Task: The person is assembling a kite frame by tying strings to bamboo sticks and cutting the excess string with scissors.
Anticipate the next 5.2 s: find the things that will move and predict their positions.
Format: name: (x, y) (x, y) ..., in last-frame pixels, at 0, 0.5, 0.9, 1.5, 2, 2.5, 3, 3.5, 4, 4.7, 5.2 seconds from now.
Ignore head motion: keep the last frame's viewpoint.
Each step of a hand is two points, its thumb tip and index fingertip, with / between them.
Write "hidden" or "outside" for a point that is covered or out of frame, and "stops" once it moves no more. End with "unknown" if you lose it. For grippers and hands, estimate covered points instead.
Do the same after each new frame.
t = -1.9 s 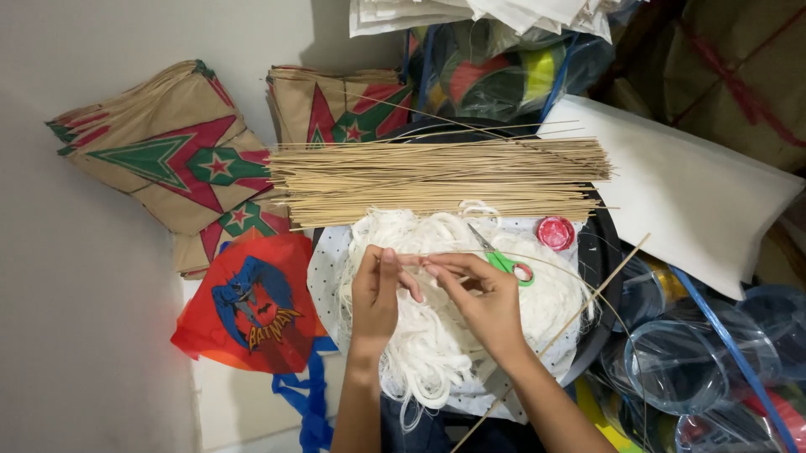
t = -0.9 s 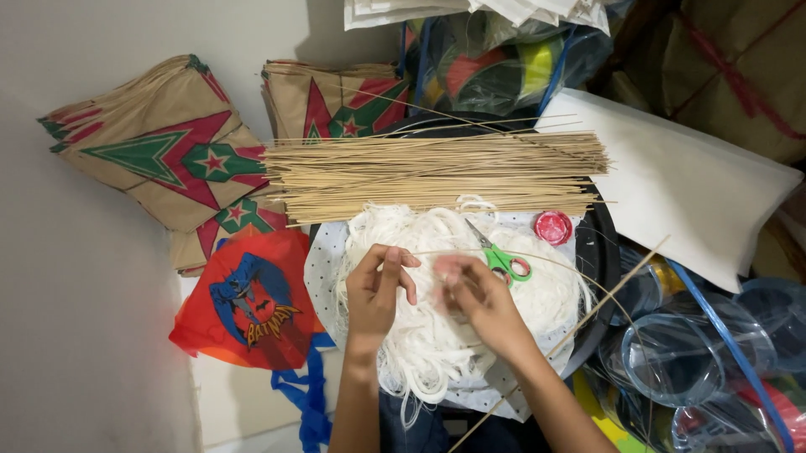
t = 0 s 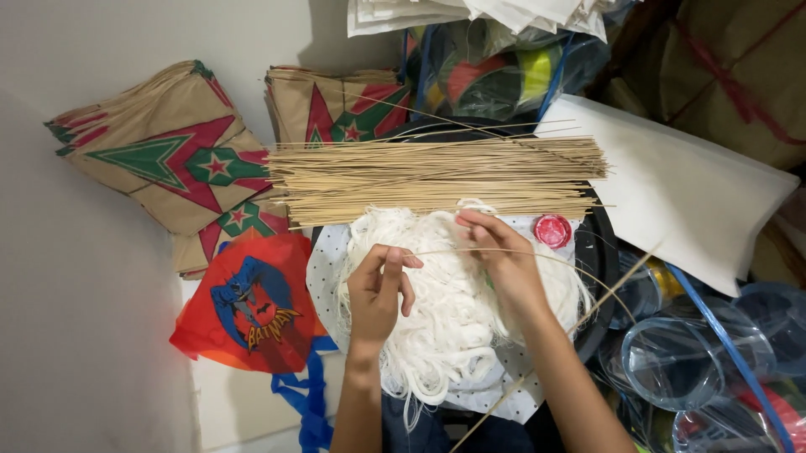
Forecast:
bamboo kite frame with string: (611, 291) (597, 280) (605, 286) (611, 287) (604, 283) (602, 281) (596, 276) (583, 267) (575, 230) (583, 239) (595, 246)
left hand: (389, 250)/(407, 268) (386, 250)/(404, 264) (392, 250)/(410, 254) (396, 252)/(412, 252) (395, 252)/(411, 253) (391, 252)/(408, 254) (383, 255)/(405, 256) (353, 254)/(375, 250) (344, 247)/(367, 244) (364, 250)/(383, 248) (376, 250)/(396, 249)
right hand: (476, 230)/(464, 212) (423, 221)/(409, 237) (426, 258)/(408, 245) (431, 233)/(423, 231) (473, 192)/(465, 193) (479, 191)/(471, 190) (497, 188)/(490, 186) (449, 279)/(451, 298) (427, 337)/(433, 353) (475, 292)/(470, 263) (436, 240)/(431, 235)

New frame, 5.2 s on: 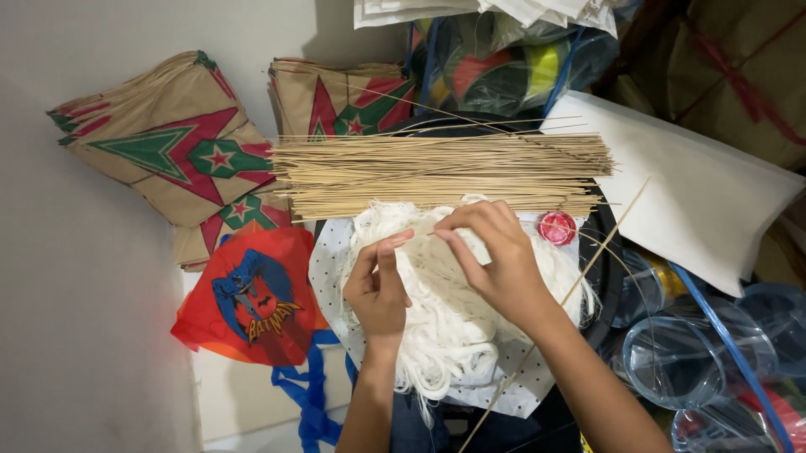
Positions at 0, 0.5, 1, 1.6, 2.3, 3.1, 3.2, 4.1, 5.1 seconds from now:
bamboo kite frame with string: (603, 244) (616, 253) (604, 264) (608, 267) (618, 269) (617, 267) (612, 270) (621, 281) (618, 285)
right hand: (441, 235)/(436, 231) (442, 243)/(437, 236) (510, 215)/(507, 207) (501, 167)/(500, 140) (494, 114)/(490, 114) (483, 195)/(470, 192) (466, 274)/(447, 276) (452, 240)/(443, 245) (433, 229)/(415, 240)

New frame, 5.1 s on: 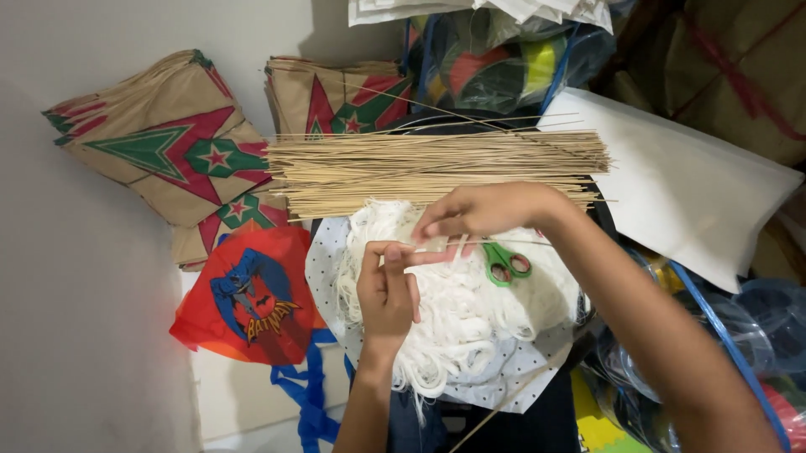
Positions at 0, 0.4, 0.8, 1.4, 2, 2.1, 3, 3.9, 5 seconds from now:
bamboo kite frame with string: (615, 279) (611, 285) (609, 262) (602, 263) (605, 263) (605, 262) (599, 263) (612, 267) (650, 291)
left hand: (384, 249)/(408, 252) (379, 252)/(403, 252) (377, 250)/(401, 251) (382, 247)/(399, 260) (384, 247)/(401, 259) (383, 246)/(402, 258) (382, 246)/(401, 259) (379, 245)/(402, 248) (410, 246)/(434, 254)
right hand: (430, 226)/(412, 237) (427, 259)/(431, 275) (457, 214)/(449, 227) (481, 203)/(460, 211) (497, 179)/(464, 162) (498, 161)/(480, 165) (517, 158)/(512, 182) (440, 275)/(439, 241) (455, 263)/(458, 254)

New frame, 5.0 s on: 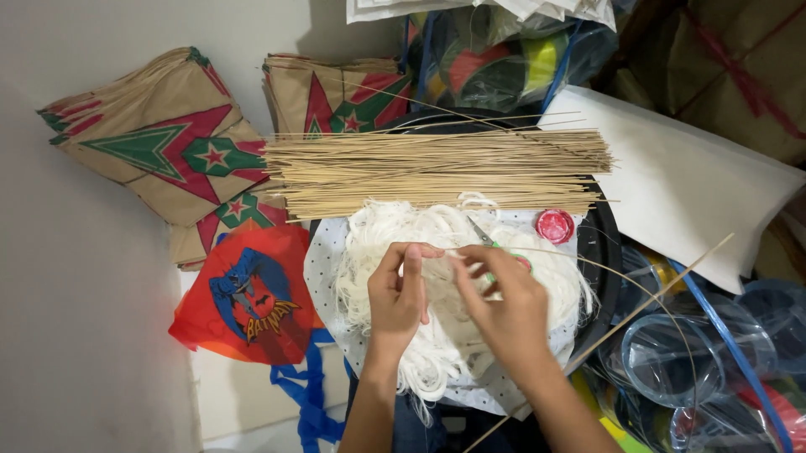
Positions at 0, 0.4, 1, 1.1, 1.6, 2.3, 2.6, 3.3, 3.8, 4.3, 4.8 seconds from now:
bamboo kite frame with string: (654, 297) (654, 298) (640, 294) (648, 301) (650, 301) (649, 303) (644, 299) stops
left hand: (409, 249)/(432, 257) (413, 252)/(435, 257) (414, 258)/(430, 254) (414, 258)/(432, 255) (419, 256)/(439, 253) (424, 257)/(443, 257) (420, 252)/(439, 255) stops
right hand: (454, 266)/(458, 257) (444, 231)/(420, 227) (424, 233)/(411, 239) (428, 226)/(416, 231) (435, 147)/(422, 155) (435, 124)/(427, 134) (455, 138)/(443, 139) (459, 241)/(494, 249) (434, 218)/(447, 239) (433, 185)/(442, 212) (422, 175)/(429, 200)

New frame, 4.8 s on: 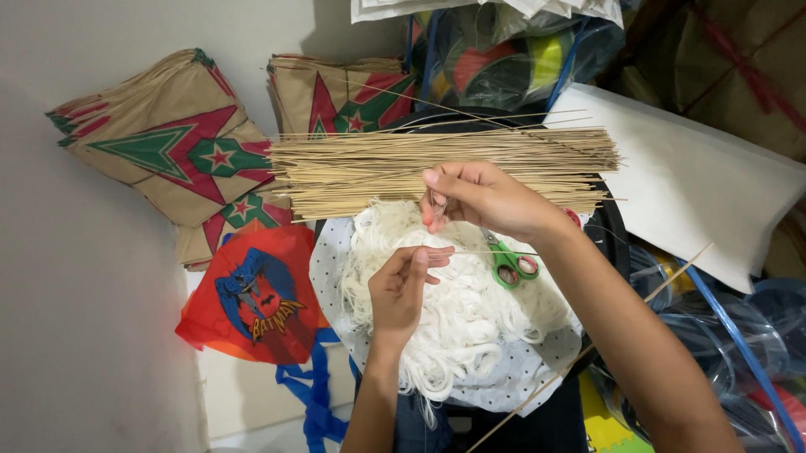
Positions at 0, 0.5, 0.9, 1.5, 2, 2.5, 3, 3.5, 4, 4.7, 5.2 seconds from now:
bamboo kite frame with string: (647, 297) (647, 295) (635, 288) (626, 286) (590, 258) (574, 252) (568, 252) (497, 249) (486, 256) (476, 241) (470, 240)
left hand: (424, 250)/(440, 255) (419, 251)/(437, 255) (406, 250)/(426, 254) (396, 249)/(413, 252) (357, 248)/(377, 249) (327, 258)/(343, 254) (344, 259)/(325, 238) (527, 231)/(509, 199) (523, 218)/(522, 208) (506, 192)/(505, 174) (502, 195)/(506, 178)
right hand: (428, 174)/(435, 200) (455, 130)/(459, 162) (466, 138)/(469, 168) (455, 172)/(460, 193) (510, 143)/(510, 169) (590, 108)/(602, 146) (598, 67)/(594, 99) (548, 115)/(538, 135) (523, 137)/(514, 159) (539, 154)/(529, 176) (526, 167)/(525, 168)

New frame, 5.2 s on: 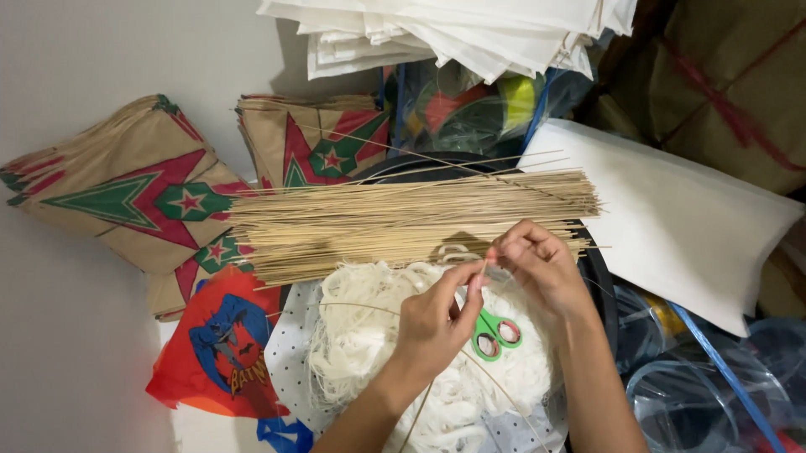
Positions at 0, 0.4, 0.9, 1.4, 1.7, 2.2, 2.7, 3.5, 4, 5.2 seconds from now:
left hand: (479, 287)/(482, 268) (477, 283)/(476, 262) (478, 280)/(479, 268) (480, 281)/(478, 259) (481, 279)/(481, 262) (485, 287)/(491, 269) (490, 291)/(497, 271) (488, 291)/(494, 271) (493, 296)/(503, 278) (497, 301)/(509, 288)
right hand: (505, 248)/(504, 248) (491, 252)/(493, 245) (499, 256)/(507, 248) (500, 257)/(508, 251) (501, 259)/(510, 254) (503, 256)/(505, 251) (493, 256)/(492, 250) (513, 269)/(525, 265) (497, 263)/(504, 251) (502, 271)/(541, 254)

